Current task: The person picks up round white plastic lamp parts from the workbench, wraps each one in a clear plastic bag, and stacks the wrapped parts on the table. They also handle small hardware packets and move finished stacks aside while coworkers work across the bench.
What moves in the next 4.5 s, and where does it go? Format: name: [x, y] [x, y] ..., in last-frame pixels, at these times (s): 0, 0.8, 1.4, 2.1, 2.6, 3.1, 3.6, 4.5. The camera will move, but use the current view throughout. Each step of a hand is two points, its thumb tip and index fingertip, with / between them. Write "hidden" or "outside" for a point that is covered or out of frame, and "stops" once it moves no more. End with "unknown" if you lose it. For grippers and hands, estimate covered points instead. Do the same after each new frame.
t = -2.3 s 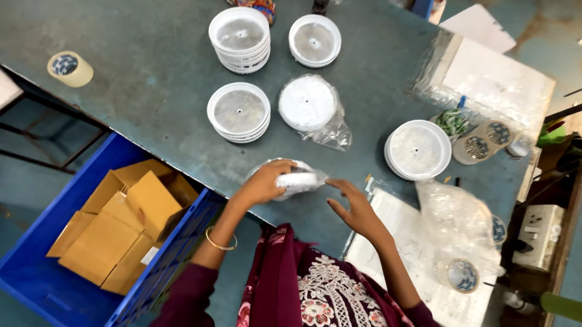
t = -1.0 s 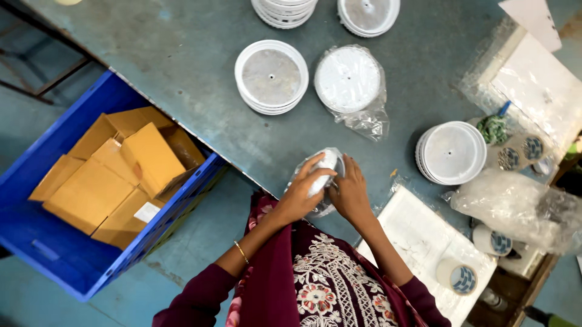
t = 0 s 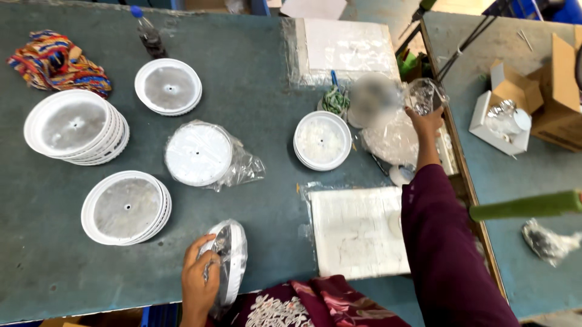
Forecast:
white round ribbed lamp part: [229, 262] [243, 242] [218, 266] [178, 286] [204, 268] [186, 269] [199, 246] [234, 239]
stuffed bundle of clear plastic bags: [400, 132] [354, 196] [335, 135] [323, 147] stops
clear plastic bag: [225, 263] [227, 260] [236, 254] [230, 241] [234, 231] [243, 208] [252, 203] [271, 201]
left hand: [214, 261]/[217, 260] [216, 251]/[218, 251] [221, 251]/[223, 252] [221, 234]/[225, 233] [198, 258]/[206, 229] [204, 229]/[220, 217] [197, 228]/[213, 213] [205, 213]/[218, 203]
right hand: [402, 104]/[448, 102] [394, 188]/[390, 187] [352, 157]/[348, 160] [232, 252]/[234, 243] [211, 209]/[212, 226] [246, 219]/[239, 211] [287, 212]/[276, 211] [290, 197]/[285, 194]

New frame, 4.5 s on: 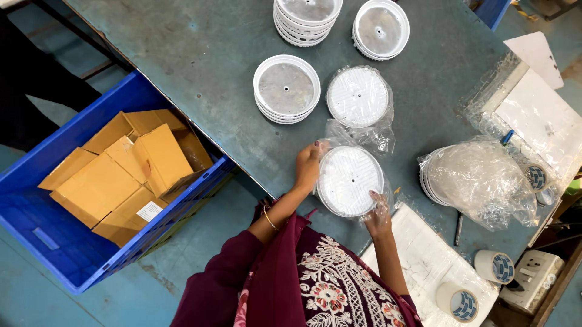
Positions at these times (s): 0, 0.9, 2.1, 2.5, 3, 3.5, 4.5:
white round ribbed lamp part: [351, 180] [366, 176] [372, 176] [372, 178] [413, 185] [413, 185] hidden
white round lamp part with metal inside: [286, 87] [286, 87] [287, 90] [215, 95] [284, 124] [352, 156] [361, 201]
clear plastic bag: [355, 180] [234, 152] [309, 201] stops
left hand: [317, 142]/[328, 144] [172, 126]/[174, 143] [264, 96]/[257, 104] [184, 119]/[181, 131] [242, 140]/[241, 144] [308, 156]/[299, 167] [321, 169]/[329, 145]
right hand: [376, 191]/[371, 186] [382, 186]/[394, 178] [361, 211]/[364, 208] [366, 219]/[360, 210] [345, 186]/[340, 169] [380, 190]/[366, 188] [391, 192]/[402, 184]

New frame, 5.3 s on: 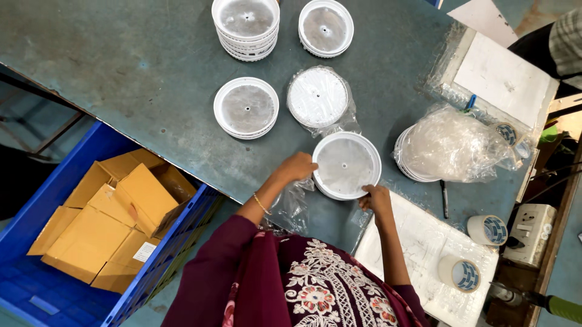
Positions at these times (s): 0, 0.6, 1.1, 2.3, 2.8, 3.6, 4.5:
white round lamp part with metal inside: [346, 164] [343, 169] [328, 169] [242, 95] stops
white round ribbed lamp part: [318, 97] [318, 97] [318, 97] [318, 98] [309, 128] [297, 164] [301, 171]
clear plastic bag: [326, 106] [326, 106] [326, 106] [324, 100] [313, 140] [294, 178] [307, 181]
left hand: [319, 165]/[311, 169] [320, 168]/[309, 164] [302, 164]/[298, 169] [188, 106]/[183, 98] [265, 154]/[262, 147] [267, 164]/[263, 166] [321, 159]/[301, 169]
right hand: [364, 186]/[362, 191] [364, 184]/[374, 180] [349, 188]/[356, 181] [304, 88]/[322, 67] [314, 118]/[329, 102] [329, 164]/[324, 152] [318, 186]/[320, 179]

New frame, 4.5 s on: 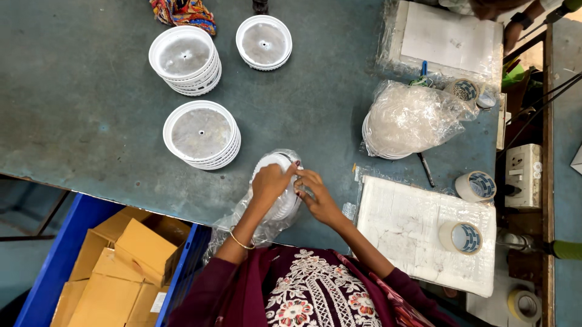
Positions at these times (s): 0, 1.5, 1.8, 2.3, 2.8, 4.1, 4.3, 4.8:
white round ribbed lamp part: [277, 183] [280, 197] [284, 196] [286, 197] [308, 182] [317, 170] stops
clear plastic bag: [227, 232] [227, 232] [227, 232] [227, 232] [216, 254] [164, 235] [188, 212] [188, 212]
clear plastic bag: [276, 195] [288, 198] [293, 197] [287, 198] [238, 194] [216, 210] [228, 206] [228, 206]
clear plastic inner wrapper: hidden hidden hidden hidden [317, 180] [325, 171] [325, 171] [300, 174]
left hand: [295, 166]/[280, 181] [300, 186]/[293, 192] [274, 183]/[268, 188] [253, 186]/[256, 189] [202, 192]/[210, 193] [252, 185]/[248, 177] [283, 186]/[272, 186] [267, 176]/[266, 178]
right hand: [298, 193]/[297, 187] [325, 205]/[322, 212] [326, 192]/[327, 176] [304, 191]/[303, 188] [328, 165]/[324, 168] [332, 160]/[333, 156] [331, 161]/[333, 157] [334, 164]/[331, 162]

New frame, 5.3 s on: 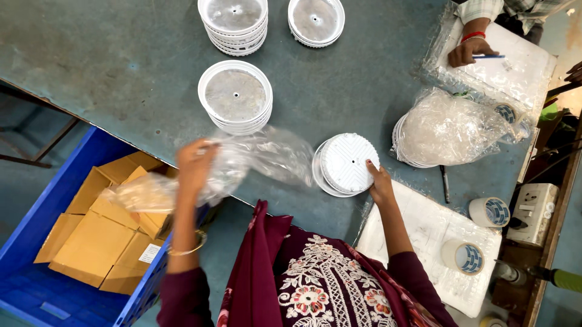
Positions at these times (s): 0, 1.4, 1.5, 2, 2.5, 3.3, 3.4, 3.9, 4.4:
stuffed bundle of clear plastic bags: [450, 128] [450, 128] [450, 128] [450, 128] [450, 128] [450, 128] [450, 128] [450, 128] [477, 210]
clear plastic bag: [145, 193] [181, 196] [194, 195] [186, 194] [284, 166] [420, 199] [435, 202] [486, 210] hidden
clear plastic bag: [218, 173] [157, 134] [184, 139] [253, 176] [335, 162] [411, 191] [423, 193] [473, 203] hidden
clear plastic inner wrapper: [268, 156] [190, 95] [250, 132] [294, 184] [336, 182] [420, 191] [433, 194] [484, 206] hidden
left hand: [217, 147]/[217, 149] [152, 164]/[156, 161] [185, 173]/[188, 172] [249, 177]/[252, 168] [340, 131]/[349, 128] [404, 195]/[407, 191] [421, 201]/[422, 196] [501, 139]/[511, 103] [476, 190]/[492, 187]
right hand: [368, 160]/[365, 156] [341, 199]/[339, 195] [340, 199]/[339, 196] [335, 189]/[344, 165] [331, 178]/[331, 155] [436, 231]/[458, 201] [439, 233]/[468, 202] [478, 220]/[494, 211] [483, 246]/[488, 214]

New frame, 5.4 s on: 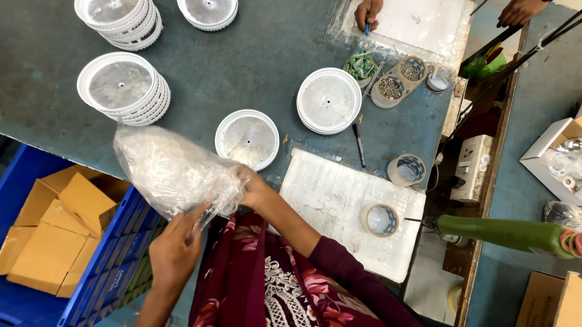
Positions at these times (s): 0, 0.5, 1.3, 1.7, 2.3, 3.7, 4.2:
white round ribbed lamp part: [329, 99] [329, 99] [329, 99] [328, 101] [328, 100] [387, 42] [414, 53]
stuffed bundle of clear plastic bags: [177, 173] [176, 186] [174, 170] stops
left hand: [197, 228]/[205, 203] [182, 200]/[179, 186] [201, 174]/[204, 168] [200, 170]/[203, 166] stops
right hand: [226, 165]/[219, 163] [214, 174]/[218, 153] [348, 134]/[349, 114] [344, 131]/[349, 120] [349, 119]/[351, 112] [400, 102]/[382, 73] [410, 116]/[405, 78]

